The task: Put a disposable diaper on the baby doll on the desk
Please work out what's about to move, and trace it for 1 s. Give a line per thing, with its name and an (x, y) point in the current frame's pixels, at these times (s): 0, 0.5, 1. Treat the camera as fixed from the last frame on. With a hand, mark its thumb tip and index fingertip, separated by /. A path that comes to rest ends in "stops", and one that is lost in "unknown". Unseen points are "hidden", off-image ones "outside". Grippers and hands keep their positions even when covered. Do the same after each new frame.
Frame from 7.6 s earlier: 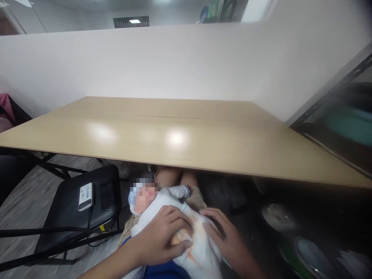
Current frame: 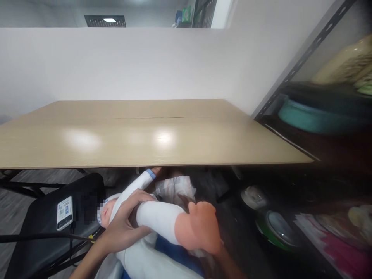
baby doll in white outfit: (133, 229) (135, 223) (137, 220)
white disposable diaper: hidden (180, 198) (188, 211)
left hand: (148, 225)/(155, 205) (164, 244)/(171, 223) (170, 251)/(182, 230)

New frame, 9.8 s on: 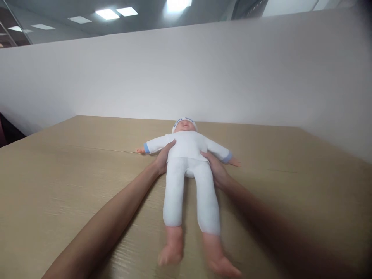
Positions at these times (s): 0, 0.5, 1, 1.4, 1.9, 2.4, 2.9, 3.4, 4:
left hand: (176, 140)/(185, 143) (177, 140)/(187, 143) (178, 149)/(179, 147) stops

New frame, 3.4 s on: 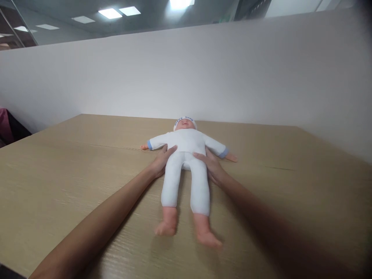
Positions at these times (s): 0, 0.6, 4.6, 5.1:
left hand: (177, 145)/(179, 144) (177, 145)/(179, 144) (136, 270)/(131, 251) (166, 205)/(201, 206)
right hand: (192, 152)/(195, 140) (193, 152)/(194, 141) outside/(170, 258) outside/(166, 267)

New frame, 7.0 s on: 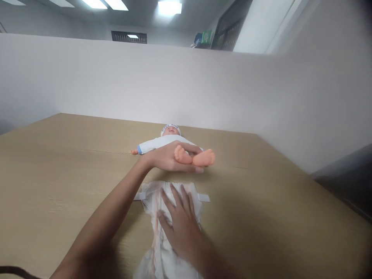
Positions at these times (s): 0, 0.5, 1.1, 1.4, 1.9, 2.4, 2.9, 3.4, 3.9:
baby doll in white outfit: (171, 147) (169, 146) (165, 144) (167, 144) (169, 145) (173, 145) (174, 148) (175, 154) (172, 158)
white disposable diaper: (169, 231) (171, 216) (170, 203) (168, 203) (168, 201) (169, 202) (170, 206) stops
left hand: (201, 174)/(204, 164) (200, 160)/(202, 157) (196, 158)/(200, 156) (197, 158)/(200, 152) (199, 164)/(199, 158) (200, 171)/(202, 161) (198, 182)/(205, 169) (185, 204)/(194, 178) (150, 208)/(159, 196)
right hand: (161, 211)/(161, 190) (158, 188)/(162, 172) (158, 175)/(162, 160) (160, 174)/(161, 161) (176, 199)/(172, 180) (175, 200)/(171, 182) (188, 182)/(197, 171) (196, 183)/(197, 166) (204, 194)/(193, 194)

